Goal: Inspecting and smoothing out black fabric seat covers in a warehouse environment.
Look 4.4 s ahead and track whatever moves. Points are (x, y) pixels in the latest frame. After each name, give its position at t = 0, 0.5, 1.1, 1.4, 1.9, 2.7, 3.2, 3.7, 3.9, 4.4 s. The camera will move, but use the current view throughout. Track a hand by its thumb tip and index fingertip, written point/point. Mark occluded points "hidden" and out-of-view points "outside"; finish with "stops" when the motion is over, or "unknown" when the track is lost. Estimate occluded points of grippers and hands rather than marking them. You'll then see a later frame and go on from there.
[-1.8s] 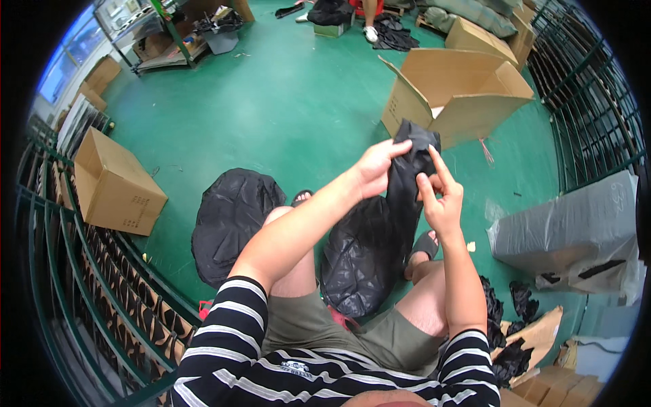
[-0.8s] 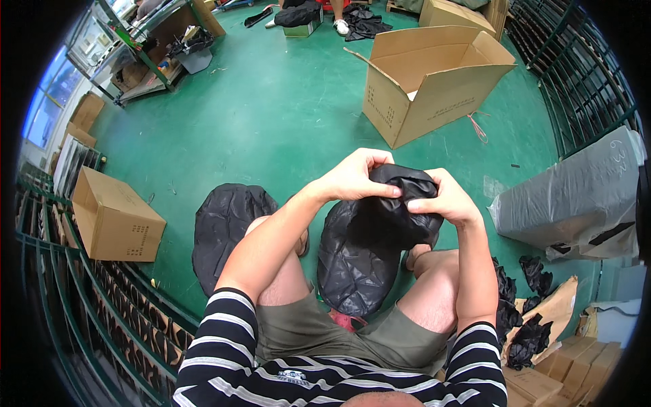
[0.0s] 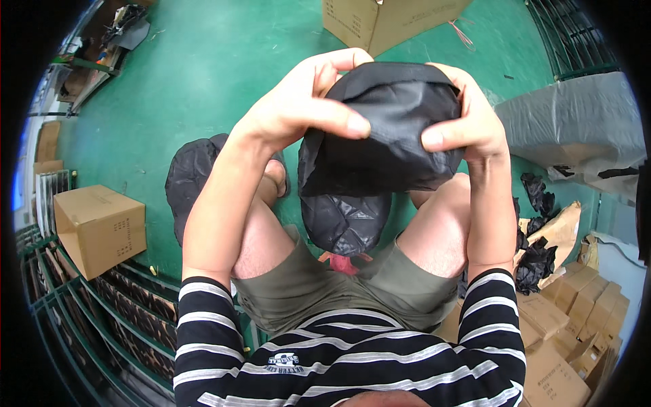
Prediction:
black fabric seat cover: (381, 130) (370, 107) (379, 141) (387, 137) (370, 116) (370, 95) (333, 81) (355, 88) (353, 63) (341, 107)
left hand: (362, 124)/(378, 80) (348, 54)/(370, 55) (377, 145)/(377, 86) (376, 149)/(377, 86) (342, 78)/(345, 56) (331, 61)/(336, 38) (302, 39)/(296, 29) (376, 97)/(379, 91) (393, 80)/(397, 69) (340, 77)/(354, 48)
right hand: (424, 134)/(390, 79) (396, 60)/(374, 53) (416, 157)/(398, 96) (419, 165)/(395, 96) (399, 100)/(397, 71) (430, 61)/(436, 54) (385, 74)/(396, 70) (318, 129)/(316, 124) (314, 154)/(311, 149) (415, 39)/(371, 50)

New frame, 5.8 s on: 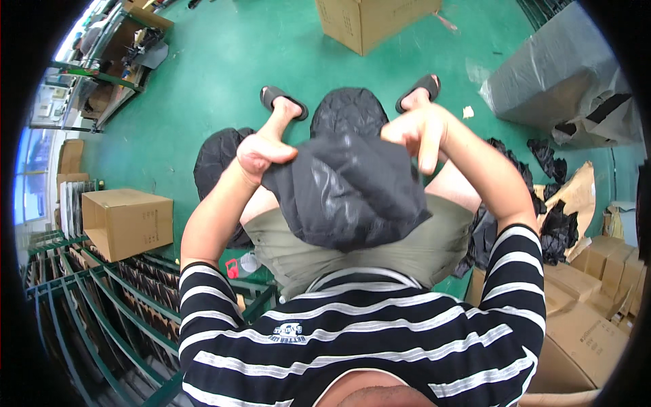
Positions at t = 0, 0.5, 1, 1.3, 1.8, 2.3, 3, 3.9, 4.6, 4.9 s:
black fabric seat cover: (348, 190) (351, 264) (341, 209) (340, 171) (350, 146) (351, 156) (354, 158) (349, 155) (346, 143) (348, 144)
left hand: (278, 149)/(292, 115) (298, 136)/(314, 233) (303, 233)/(318, 239) (307, 163)/(310, 160) (320, 106)/(324, 109) (308, 121)/(308, 128) (312, 166)/(314, 177) (355, 164)/(347, 142) (356, 187)/(348, 161) (356, 178)/(346, 157)
right hand: (423, 171)/(396, 179) (398, 163)/(395, 249) (413, 226)/(399, 234) (383, 159)/(384, 160) (378, 99)/(373, 101) (388, 112)/(390, 118) (395, 161)/(397, 164) (394, 165)/(396, 174) (357, 161)/(375, 136) (357, 162)/(375, 136)

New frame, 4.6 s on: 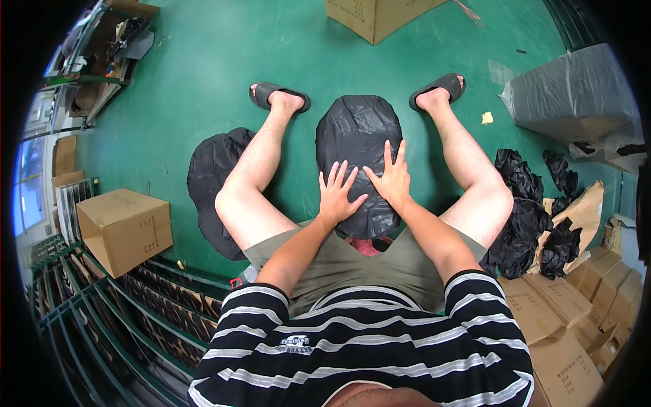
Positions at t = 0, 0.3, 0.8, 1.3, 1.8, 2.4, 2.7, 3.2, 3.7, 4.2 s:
left hand: (365, 197)/(357, 169) (365, 188)/(355, 165) (341, 119)/(327, 106) (333, 124)/(321, 115) (336, 122)/(321, 115) (364, 209)/(362, 175) (361, 227)/(364, 194) (361, 229)/(366, 208) (359, 227)/(363, 212) (357, 229)/(362, 213)
right hand: (367, 168)/(390, 140) (367, 169)/(390, 140) (371, 156)/(402, 130) (383, 125)/(397, 119) (383, 124)/(397, 118) (384, 171)/(376, 154) (393, 209)/(392, 201) (376, 225)/(396, 219) (369, 223)/(390, 219) (509, 187)/(505, 189)

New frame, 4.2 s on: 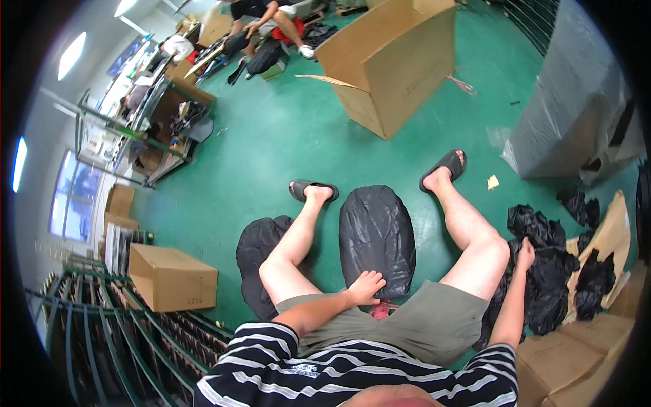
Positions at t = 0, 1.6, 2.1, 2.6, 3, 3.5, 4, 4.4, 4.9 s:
black fabric seat cover: hidden (499, 307) (513, 288) (363, 211) (328, 249) (304, 248) (345, 258) (366, 249) (364, 287)
left hand: (369, 302)/(371, 288) (369, 301)/(373, 287) (376, 301)/(377, 285) (345, 240)/(356, 223) (315, 240)/(337, 221) (268, 235)/(300, 215) (311, 282)/(296, 222) (314, 247)/(291, 232) (346, 284)/(342, 264)
right hand: (512, 234)/(509, 237) (491, 291)/(494, 297) (543, 251)/(546, 255) (374, 266)/(369, 261) (332, 307)/(332, 305) (345, 301)/(350, 292) (386, 222)/(382, 223) (394, 239)/(384, 220) (373, 285)/(372, 284)

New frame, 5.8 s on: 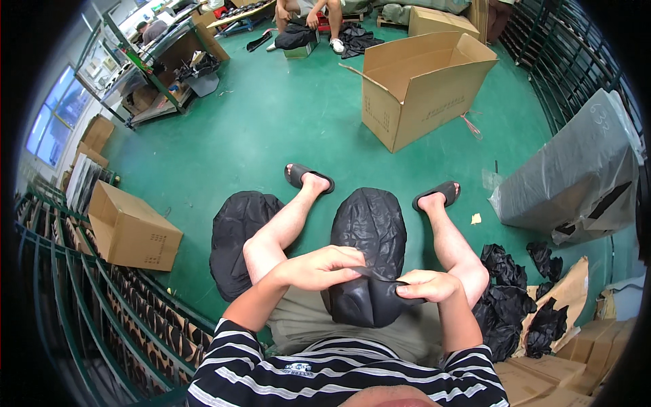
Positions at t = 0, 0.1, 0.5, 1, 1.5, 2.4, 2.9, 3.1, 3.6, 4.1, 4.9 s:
black fabric seat cover: (366, 297) (368, 302) (363, 312) (356, 319) (367, 305) (365, 309) (359, 317) (353, 315) (388, 267) (378, 308) (376, 284)
left hand: (358, 276)/(361, 277) (357, 283)/(355, 284) (350, 298)/(334, 303) (344, 303)/(324, 302) (354, 285)/(366, 282) (348, 290)/(357, 288) (326, 282)/(335, 282) (312, 292)/(348, 264) (332, 231)/(377, 223) (324, 284)/(355, 292) (325, 216)/(350, 211)
right hand: (395, 288)/(399, 303) (395, 293)/(404, 306) (391, 310)/(379, 318) (393, 328)/(397, 328) (398, 321)/(407, 322) (378, 330)/(382, 328) (387, 319)/(392, 328) (393, 315)/(399, 322) (416, 238)/(410, 251) (423, 292)/(436, 288) (451, 282)/(435, 280)

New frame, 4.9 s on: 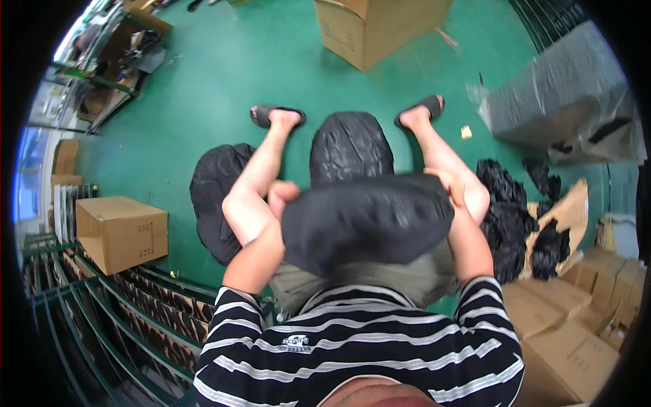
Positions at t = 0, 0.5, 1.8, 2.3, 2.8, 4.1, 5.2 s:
black fabric seat cover: (364, 222) (369, 208) (348, 222) (409, 165) (368, 293) (352, 174) (352, 175)
left hand: (292, 155)/(320, 144) (282, 119)/(311, 130) (275, 186)/(314, 194) (268, 189)/(316, 166) (287, 267)/(304, 268) (311, 120)/(311, 117) (311, 183)/(314, 186)
right hand: (450, 210)/(431, 209) (446, 214)/(427, 215) (450, 130)/(418, 162) (476, 132)/(451, 122) (452, 288)/(463, 278) (385, 120)/(381, 118) (391, 175)/(396, 165)

